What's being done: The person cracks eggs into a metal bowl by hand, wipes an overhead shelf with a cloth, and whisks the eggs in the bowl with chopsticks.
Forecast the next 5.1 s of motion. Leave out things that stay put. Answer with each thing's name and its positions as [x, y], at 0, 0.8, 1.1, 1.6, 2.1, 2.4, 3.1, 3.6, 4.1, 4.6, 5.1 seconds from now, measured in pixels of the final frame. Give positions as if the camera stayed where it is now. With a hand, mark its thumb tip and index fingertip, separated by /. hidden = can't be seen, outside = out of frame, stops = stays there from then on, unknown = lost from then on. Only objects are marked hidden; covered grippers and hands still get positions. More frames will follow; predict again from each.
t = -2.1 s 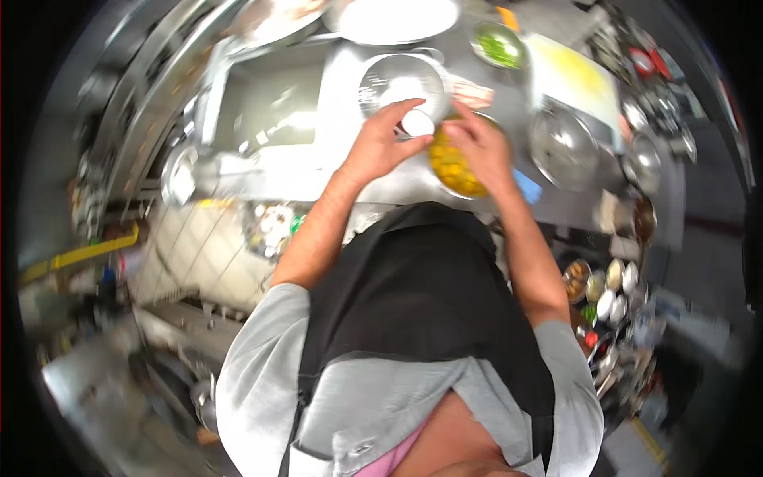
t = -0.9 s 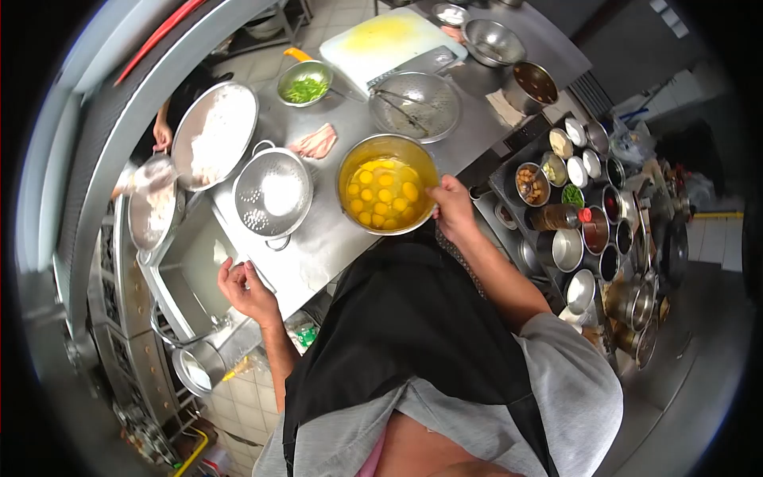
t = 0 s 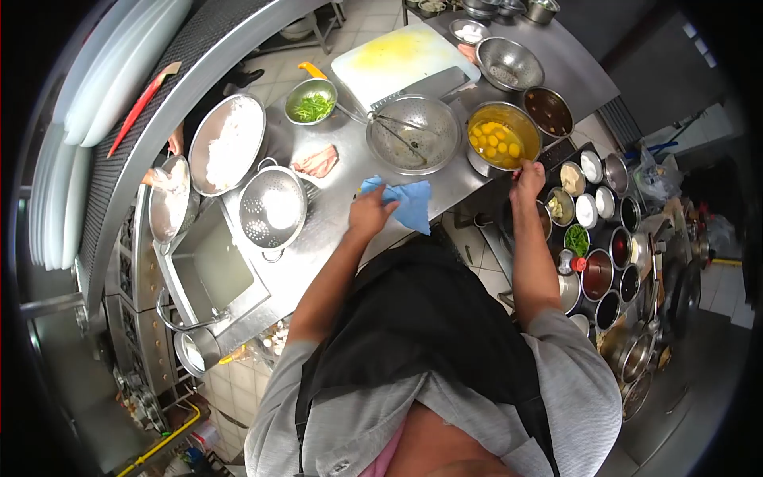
metal bowl of eggs: [503, 137] [483, 122] stops
blue cloth: [403, 203] [388, 189] [372, 192] [358, 188] [371, 177] outside hidden outside outside outside hidden
left hand: [391, 204]/[384, 193] [374, 190]/[379, 190] [344, 187]/[356, 179] [317, 178]/[336, 167] [317, 211]/[322, 187] [173, 252]/[172, 226] [234, 271]/[263, 242] [361, 131]/[385, 108] [344, 118]/[344, 101] [339, 140]/[332, 124] [342, 139]/[338, 124]
right hand: [523, 158]/[529, 164] [440, 192]/[438, 187] [403, 179]/[399, 176] [396, 154]/[386, 157] [375, 177]/[380, 171] outside unknown

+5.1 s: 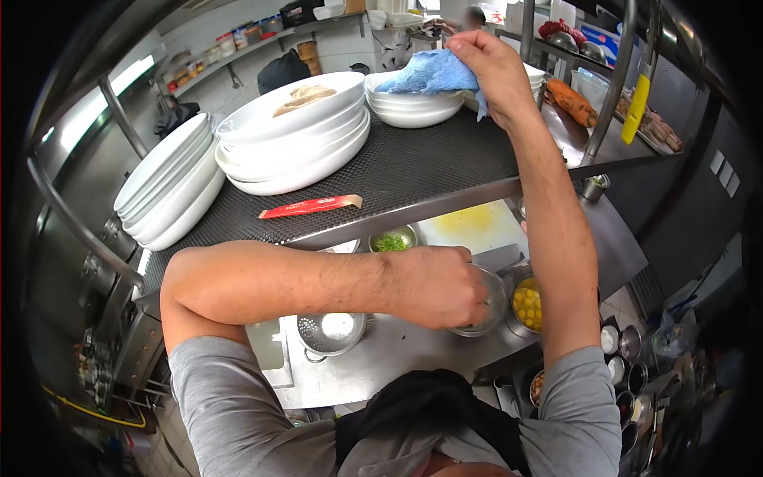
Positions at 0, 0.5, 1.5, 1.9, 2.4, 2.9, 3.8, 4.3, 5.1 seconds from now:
blue cloth: [435, 75] [427, 139] [406, 135] [405, 136] [467, 169] [443, 147] [462, 154] [463, 169] [471, 167]
left hand: [454, 313]/[455, 303] [453, 313]/[454, 304] [450, 316]/[452, 307] [451, 316]/[451, 307] [479, 145]/[486, 112] [439, 133]/[432, 116] [464, 155]/[464, 141] [472, 180]/[473, 171] [461, 166]/[457, 158]
right hand: [451, 43]/[445, 44] [476, 67]/[467, 70] [436, 156]/[425, 145] [438, 160]/[433, 147] [453, 134]/[455, 124] [445, 141]/[446, 128] [466, 123]/[452, 117] [457, 129]/[444, 121] [458, 132]/[448, 124]

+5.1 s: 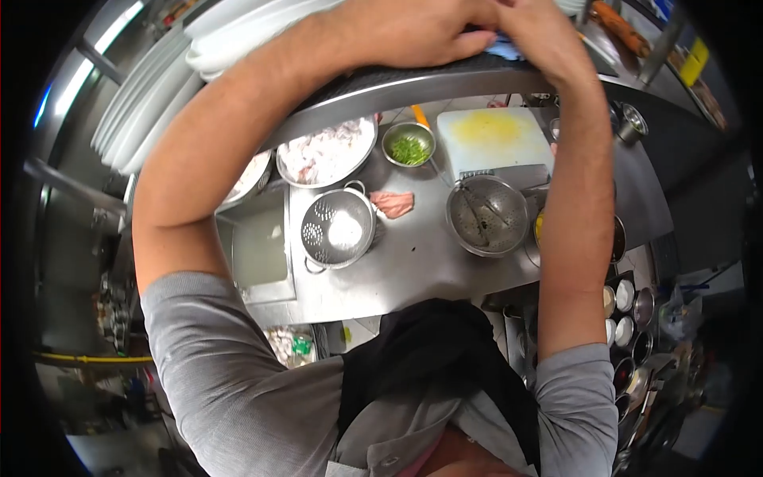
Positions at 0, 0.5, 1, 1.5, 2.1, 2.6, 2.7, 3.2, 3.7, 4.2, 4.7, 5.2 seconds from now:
metal bowl of eggs: [539, 227] [539, 227] [539, 227] [539, 227] [575, 238] [581, 240] [581, 242] [579, 240] [569, 241] stops
blue cloth: [503, 49] [491, 48] [492, 48] [455, 28] stops
chopstick-like metal tongs: [480, 210] [480, 210] [480, 210] [480, 210] [491, 211] [541, 237] [546, 241] [539, 249] [544, 250] [546, 251] [554, 239] [547, 245]
left hand: [489, 35]/[484, 28] [489, 41]/[495, 32] [488, 43]/[503, 35] [491, 207]/[498, 198] [486, 213]/[486, 196] [537, 234]/[534, 226] [540, 237]/[537, 231] [538, 244]/[535, 240] [537, 241]/[532, 235] [537, 242]/[531, 236] [542, 243]/[536, 237] [544, 240]/[541, 235]
right hand: [486, 2]/outside [487, 1]/outside outside [558, 202]/[565, 191] [578, 256]/[575, 267] [583, 259]/[584, 270] [583, 260]/[583, 271] [582, 260]/[580, 268] [573, 261]/[573, 272] stops

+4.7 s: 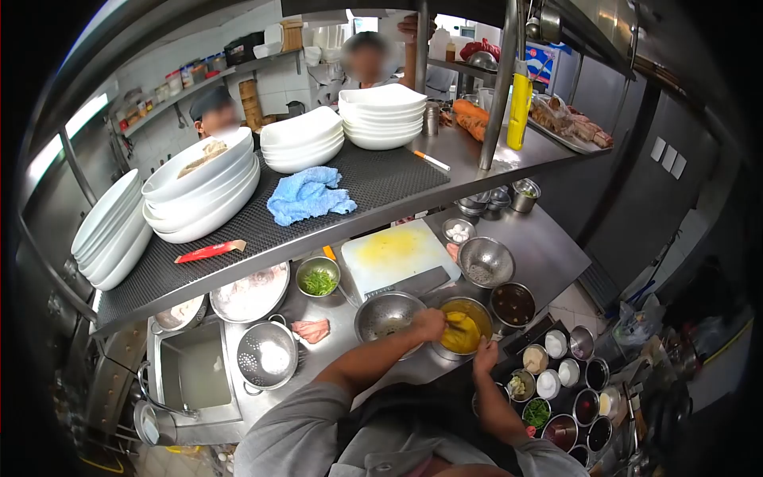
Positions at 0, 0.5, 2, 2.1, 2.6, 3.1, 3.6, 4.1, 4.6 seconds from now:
chopstick-like metal tongs: [455, 327] [450, 334] [453, 321] [455, 338] [468, 326] [462, 324] [463, 334] [479, 322] [469, 324]

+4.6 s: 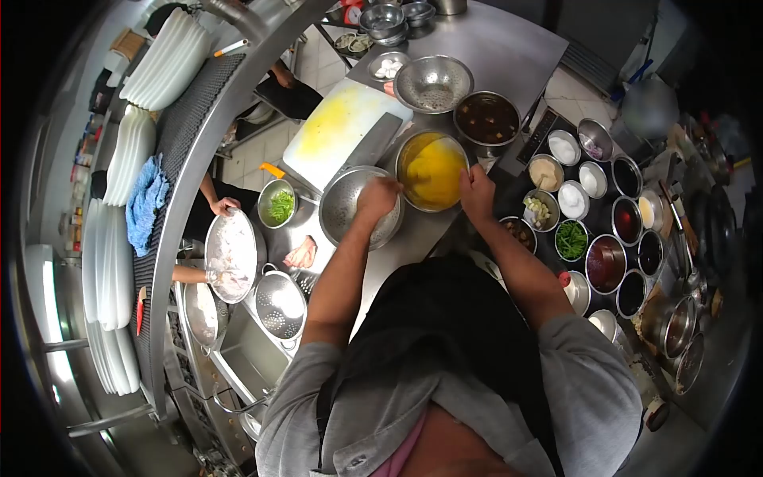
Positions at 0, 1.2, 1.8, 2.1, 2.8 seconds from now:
chopstick-like metal tongs: [411, 186] [427, 194] [422, 194] [422, 180] [417, 173]

